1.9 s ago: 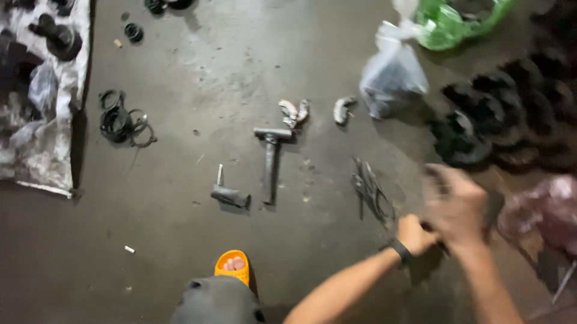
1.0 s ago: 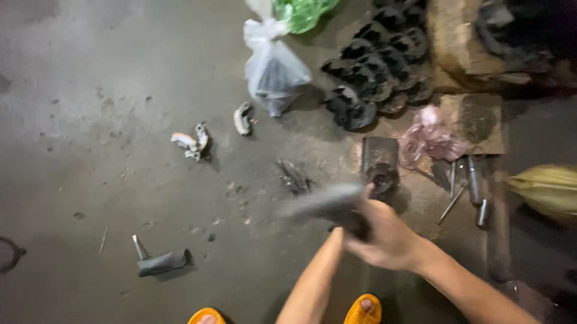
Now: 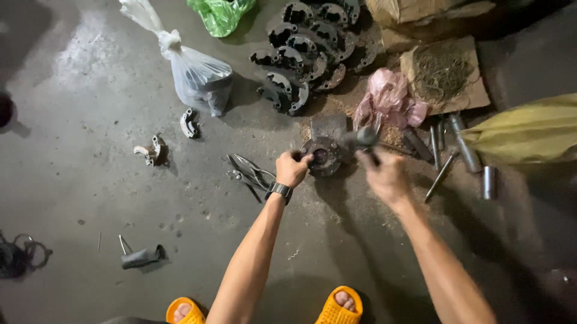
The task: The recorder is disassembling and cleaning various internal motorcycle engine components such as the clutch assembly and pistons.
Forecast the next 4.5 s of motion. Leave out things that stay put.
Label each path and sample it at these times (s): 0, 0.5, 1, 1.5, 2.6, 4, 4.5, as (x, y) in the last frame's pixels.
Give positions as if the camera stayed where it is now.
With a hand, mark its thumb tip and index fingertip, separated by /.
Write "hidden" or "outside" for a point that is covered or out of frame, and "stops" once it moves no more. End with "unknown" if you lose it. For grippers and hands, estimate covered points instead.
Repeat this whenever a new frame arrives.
metal hammer: (366, 144) (371, 151) (377, 131) (378, 130) (359, 219) stops
right hand: (365, 158)/(365, 152) (363, 161)/(365, 153) (367, 143)/(367, 132) (361, 141)/(358, 138) (342, 153)/(336, 138) (350, 162)/(353, 144) (364, 229)/(373, 214)

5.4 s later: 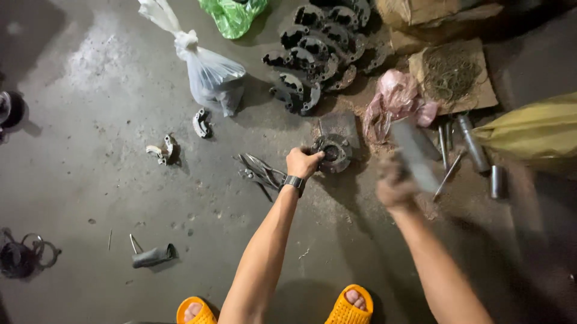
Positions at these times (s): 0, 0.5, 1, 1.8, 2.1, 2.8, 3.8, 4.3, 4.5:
metal hammer: (410, 158) (380, 155) (377, 141) (359, 216) (359, 216) (359, 216) (359, 216) (408, 173) (431, 171)
left hand: (321, 154)/(312, 154) (324, 152)/(316, 152) (324, 153)/(315, 152) (314, 159)/(316, 164) (314, 164)/(318, 166) (314, 168)/(318, 170) (315, 154)/(312, 158) (327, 153)/(315, 153) (323, 151)/(311, 149)
right hand: (393, 165)/(383, 170) (386, 162)/(382, 159) (371, 151)/(369, 155) (354, 154)/(345, 135) (355, 157)/(351, 146) (347, 182)/(344, 172) (353, 225)/(363, 204) (396, 189)/(394, 182) (400, 174)/(395, 164)

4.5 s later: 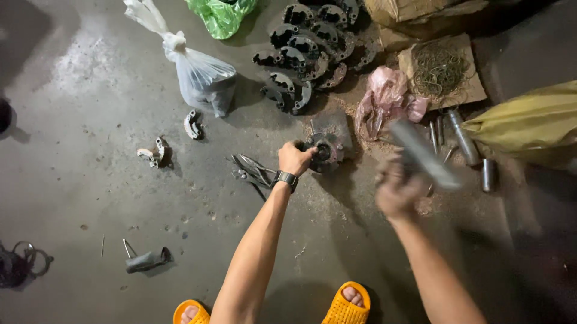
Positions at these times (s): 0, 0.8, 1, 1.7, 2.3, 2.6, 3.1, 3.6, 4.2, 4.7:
metal hammer: (418, 158) (378, 138) (386, 162) (370, 144) (402, 176) (358, 164) (367, 165) stops
round clutch plate: (324, 151) (326, 155) (329, 152) (333, 153) (330, 160) (320, 169) (199, 306) (131, 313) (139, 259) (144, 247)
grey tool with thin metal pin: (148, 261) (148, 261) (148, 261) (148, 261) (148, 261) (148, 261) (148, 261) (160, 248) (236, 215) (236, 215)
silver clutch shoe: (145, 154) (145, 154) (145, 154) (145, 154) (145, 154) (145, 154) (145, 154) (145, 154) (145, 154) (183, 167)
left hand: (315, 149)/(303, 147) (318, 151)/(307, 151) (319, 149)/(309, 149) (324, 151)/(313, 151) (317, 158)/(313, 162) (303, 170)/(304, 173) (194, 303)/(191, 285) outside/(125, 318) (139, 288)/(136, 279) (131, 289)/(124, 282)
right hand: (389, 163)/(384, 155) (375, 154)/(379, 149) (378, 169)/(377, 164) (368, 166)/(373, 176) (353, 157)/(350, 137) (363, 162)/(366, 149) (369, 194)/(373, 189) (176, 249)/(155, 239) (195, 187)/(188, 174) (186, 167)/(198, 160)

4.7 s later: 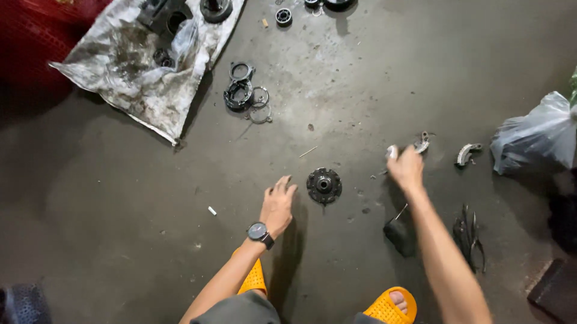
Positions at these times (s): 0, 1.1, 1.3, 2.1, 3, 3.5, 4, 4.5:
round clutch plate: (324, 185) (308, 178) (311, 179) (317, 179) (318, 174) (318, 174) (315, 194) (317, 188)
silver clutch shoe: (393, 154) (329, 197) (320, 197) hidden (300, 180) (300, 181) (298, 172) (295, 165)
silver clutch shoe: (422, 144) (422, 144) (422, 144) (408, 137) (341, 199) (334, 192) (309, 222) (309, 222)
silver clutch shoe: (466, 153) (466, 153) (466, 153) (466, 153) (466, 153) (466, 153) (466, 153) (401, 165)
left hand: (288, 200)/(289, 191) (309, 186)/(310, 181) (312, 186)/(307, 181) (312, 187)/(319, 180) (302, 183)/(293, 173) (302, 190)/(292, 181) (299, 177)/(295, 165) (299, 181)/(297, 170)
right hand: (390, 153)/(401, 156) (333, 211)/(334, 182) (324, 212)/(323, 185) (396, 167)/(392, 146) (337, 208)/(344, 186) (332, 202)/(336, 181) (399, 183)/(407, 167) (393, 175)/(406, 159)

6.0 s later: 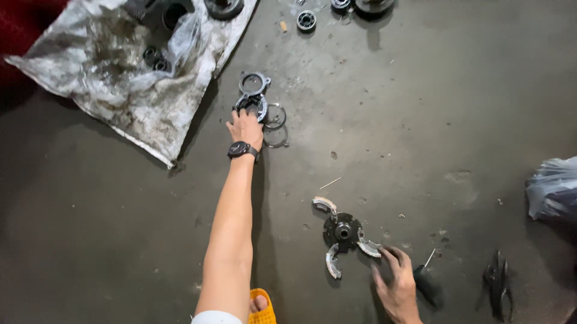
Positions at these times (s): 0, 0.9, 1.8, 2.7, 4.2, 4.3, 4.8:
black clutch shoe: (250, 108) (386, 197) (419, 215) (398, 220) (393, 216) (394, 218) (365, 206)
black clutch shoe: hidden hidden (424, 207) (422, 220) (432, 212) stops
left hand: (260, 125)/(252, 113) (380, 213)/(371, 180) (368, 224)/(363, 210) (385, 214)/(393, 207) (382, 223)/(384, 213) (384, 226)/(387, 216) (361, 215)/(359, 210)
right hand: (374, 269)/(383, 248) (398, 272)/(403, 259) (439, 202)/(443, 191) (414, 219)/(412, 210) (418, 214)/(424, 205) (407, 219)/(407, 209) (394, 209)/(392, 205)

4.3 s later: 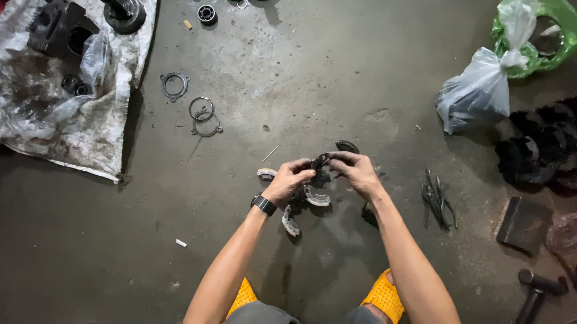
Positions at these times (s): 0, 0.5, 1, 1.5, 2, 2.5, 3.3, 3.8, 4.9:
black clutch shoe: (318, 163) (297, 162) (295, 163) (300, 167) (306, 172) (315, 191) (289, 135) stops
black clutch shoe: (320, 179) (320, 179) (320, 179) (320, 179) (320, 179) (320, 179) (320, 179) (305, 170) (297, 173)
thin metal pick: hidden hidden (428, 176) (393, 180) (341, 186) (360, 201) hidden hidden hidden
left hand: (312, 172)/(317, 164) (297, 171)/(298, 168) (294, 169)/(299, 157) (300, 175)/(306, 167) (305, 181)/(311, 165) (315, 199)/(320, 187) (292, 153)/(291, 146) (304, 174)/(305, 174) (290, 179)/(294, 168)
right hand: (332, 162)/(333, 154) (326, 158)/(324, 156) (429, 181)/(438, 184) (411, 173)/(411, 166) (330, 188)/(330, 182) (319, 206)/(336, 198) (332, 178)/(335, 170) (311, 187)/(316, 177) (335, 165)/(336, 164)

